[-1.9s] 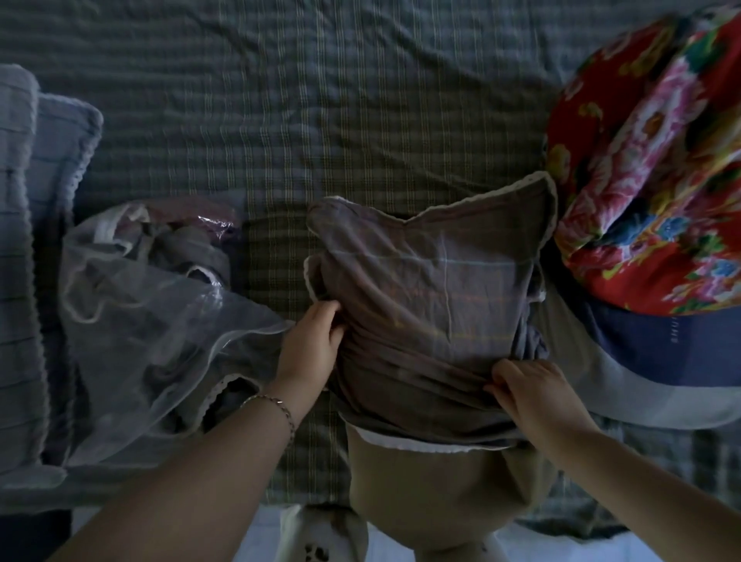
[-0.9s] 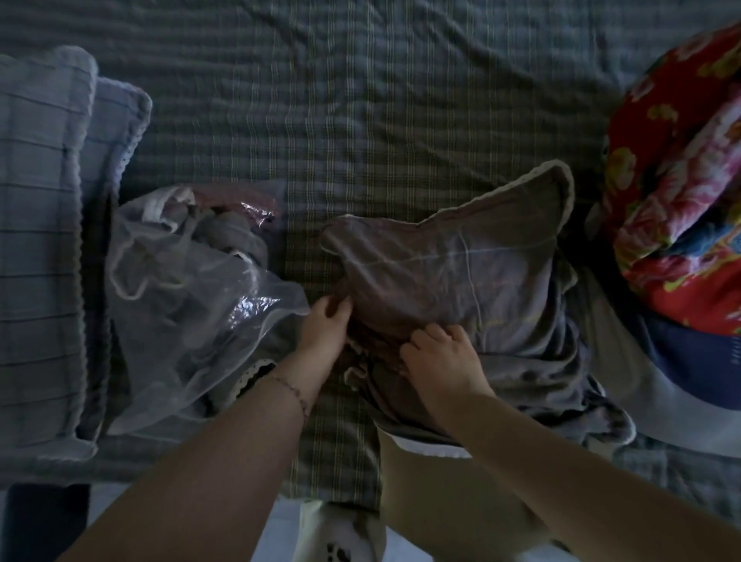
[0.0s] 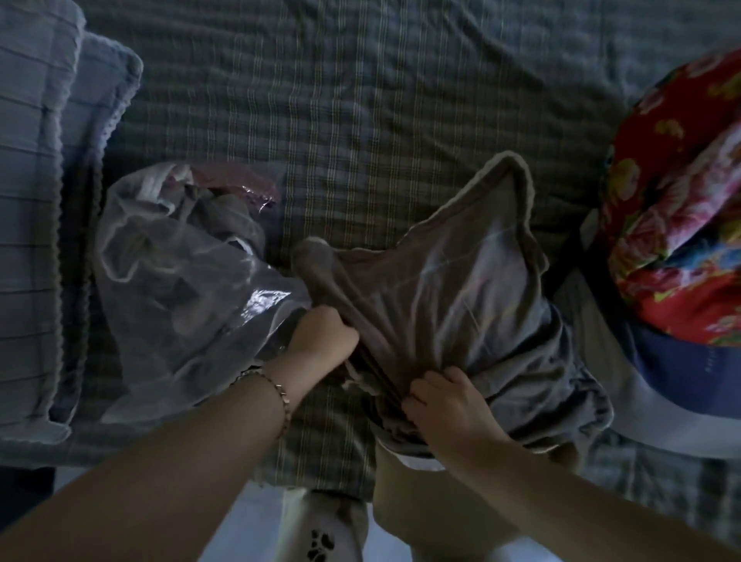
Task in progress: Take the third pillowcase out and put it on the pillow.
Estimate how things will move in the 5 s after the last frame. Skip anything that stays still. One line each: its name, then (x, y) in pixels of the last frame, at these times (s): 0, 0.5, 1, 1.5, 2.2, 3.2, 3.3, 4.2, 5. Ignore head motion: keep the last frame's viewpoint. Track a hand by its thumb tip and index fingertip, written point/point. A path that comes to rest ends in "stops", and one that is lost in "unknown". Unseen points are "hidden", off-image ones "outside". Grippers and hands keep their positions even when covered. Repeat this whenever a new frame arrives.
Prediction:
brown plaid pillowcase: (457, 319) (460, 333) (470, 345) (470, 330) (595, 295) (457, 289) (457, 295) (456, 316) (450, 355)
tan pillow: (434, 510) (398, 497) (417, 488) (448, 510) outside (492, 463) (492, 463) (492, 463) hidden
left hand: (343, 322)/(348, 330) (356, 270)/(339, 281) (370, 228)/(351, 234) (456, 321)/(417, 298) (473, 323)/(463, 298) (435, 330)/(426, 333) (420, 307)/(415, 309) (445, 358)/(431, 324) (443, 452)/(421, 450)
right hand: (409, 416)/(414, 426) (422, 547)/(439, 529) (490, 520)/(484, 501) (507, 420)/(527, 396) (462, 480)/(448, 446) (501, 328)/(504, 329) (518, 343)/(521, 346) (519, 417)/(536, 385) (529, 479)/(522, 470)

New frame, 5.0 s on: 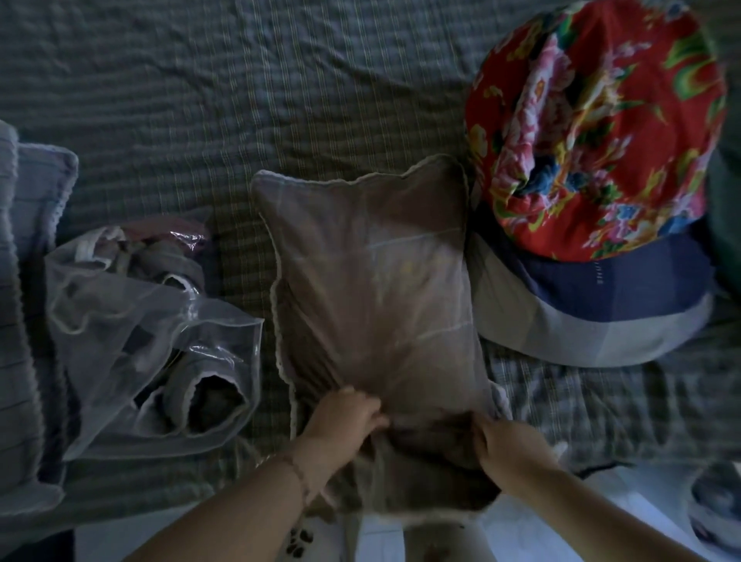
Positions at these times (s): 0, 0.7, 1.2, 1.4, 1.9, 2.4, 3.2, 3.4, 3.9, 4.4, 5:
brown plaid pillowcase: (380, 330) (383, 340) (373, 329) (335, 294) (344, 240) (354, 244) (341, 245) (337, 257) (345, 271) (337, 268) (339, 260)
tan pillow: hidden hidden hidden hidden (304, 391) (306, 407) (306, 407) (306, 407) (316, 429) (300, 428) (334, 419)
left hand: (388, 415)/(372, 420) (305, 375)/(304, 385) (308, 352)/(314, 352) (348, 317)/(344, 319) (386, 322)/(388, 300) (285, 320)/(279, 321) (289, 338)/(296, 323) (226, 331)/(227, 315) (223, 397)/(213, 381) (293, 367)/(278, 386) (335, 345)/(331, 348)
right hand: (468, 418)/(469, 416) (491, 390)/(492, 413) (364, 320)/(410, 313) (342, 233)/(386, 230) (481, 319)/(473, 326) (363, 388)/(417, 377) (373, 369)/(375, 379) (417, 413)/(406, 399) (412, 407)/(424, 423) (296, 415)/(405, 379) (306, 390)/(381, 360)

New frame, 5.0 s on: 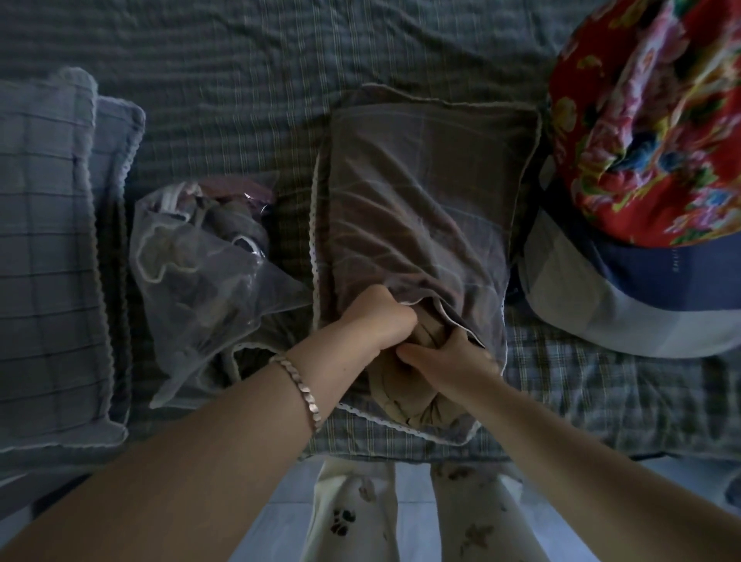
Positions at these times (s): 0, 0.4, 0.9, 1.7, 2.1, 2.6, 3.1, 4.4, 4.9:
brown plaid pillowcase: (417, 226) (424, 218) (421, 208) (411, 245) (415, 254) (417, 257) (432, 274) (401, 268) (404, 269)
tan pillow: (415, 377) (452, 339) (432, 329) (433, 383) (436, 391) (416, 375) hidden hidden hidden
left hand: (409, 309)/(400, 313) (360, 366)/(364, 350) (466, 468)/(448, 459) (341, 421)/(333, 433) (392, 381)/(372, 385) (471, 369)/(467, 370) (412, 375)/(380, 367) (325, 346)/(324, 340) (325, 363)/(311, 345)
right hand: (388, 347)/(445, 329) (472, 293)/(487, 312) (455, 269)/(471, 289) (351, 388)/(349, 373) (469, 454)/(480, 448) (517, 492)/(537, 483) (501, 368)/(517, 376) (319, 349)/(327, 345) (343, 353)/(345, 364)

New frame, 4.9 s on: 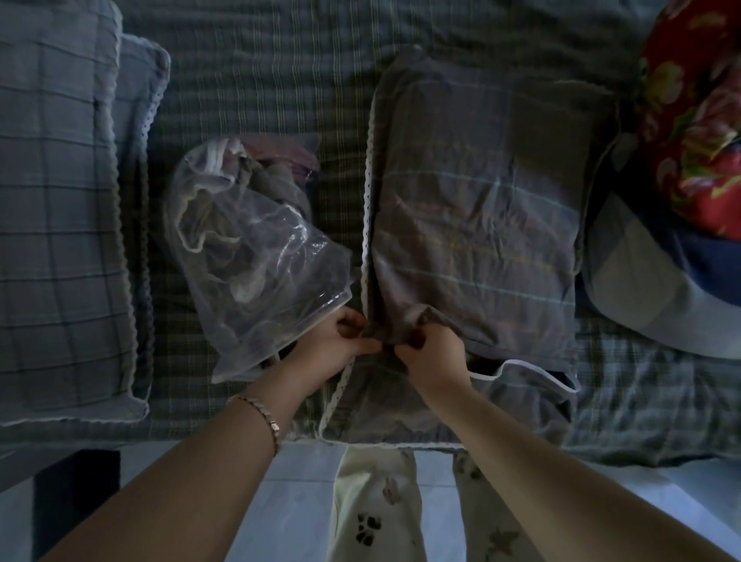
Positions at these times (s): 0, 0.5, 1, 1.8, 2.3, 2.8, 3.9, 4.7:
brown plaid pillowcase: (475, 249) (469, 252) (471, 254) (572, 261) hidden hidden outside outside
left hand: (378, 348)/(364, 327) (465, 382)/(469, 360) (407, 347)/(376, 317) outside/(389, 17) unknown
right hand: (399, 338)/(403, 350) (537, 380)/(545, 402) (562, 382)/(562, 412) outside unknown

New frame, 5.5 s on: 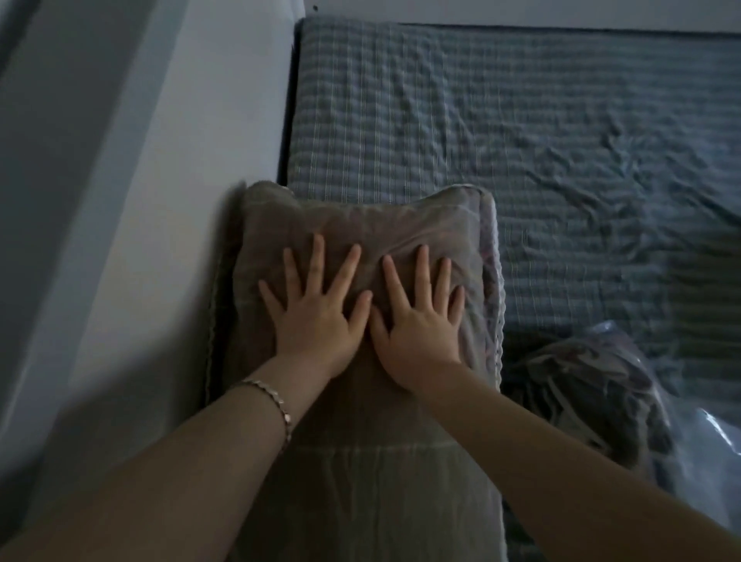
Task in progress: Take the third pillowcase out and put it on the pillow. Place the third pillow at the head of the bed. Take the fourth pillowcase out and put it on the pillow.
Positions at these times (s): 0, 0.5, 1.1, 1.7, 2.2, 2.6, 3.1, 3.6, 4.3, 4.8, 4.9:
clear plastic bag with linens: (619, 417) (619, 417) (619, 417) (566, 410) (641, 473) outside hidden hidden hidden hidden hidden
left hand: (370, 289)/(358, 238) (361, 493)/(333, 429) (373, 546)/(324, 494) outside outside outside unknown
right hand: (369, 300)/(386, 247) (369, 500)/(400, 427) outside outside outside unknown

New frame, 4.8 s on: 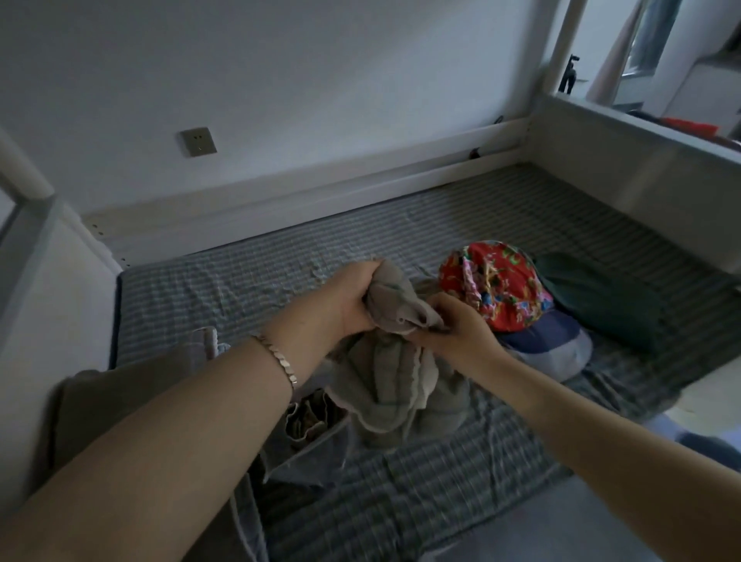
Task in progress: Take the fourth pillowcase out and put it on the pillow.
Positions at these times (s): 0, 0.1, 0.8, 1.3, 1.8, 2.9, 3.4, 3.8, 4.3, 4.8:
grey checked pillowcase: (396, 359) (392, 367) (402, 367) (478, 357) (499, 325) (411, 346) (423, 364) (445, 351) (456, 344) (441, 341)
red floral pillow: (496, 284) (496, 284) (496, 284) (496, 284) (496, 284) (496, 284) (496, 284) (493, 288) (496, 298) (524, 350)
left hand: (386, 267)/(397, 283) (394, 267)/(402, 290) (323, 335)/(314, 302) (452, 333)/(452, 309) (449, 311)/(449, 300) (402, 324)/(389, 317) (386, 354)/(381, 336) (431, 333)/(421, 329) (437, 318)/(436, 320) (481, 318)/(456, 333)
right hand: (399, 336)/(410, 320) (392, 343)/(405, 341) (521, 314)/(518, 309) (500, 286)/(515, 278) (541, 307)/(540, 308) (443, 381)/(418, 363) (439, 380)/(441, 372) (470, 283)/(500, 257) (513, 300)/(507, 300) (536, 326)/(542, 329)

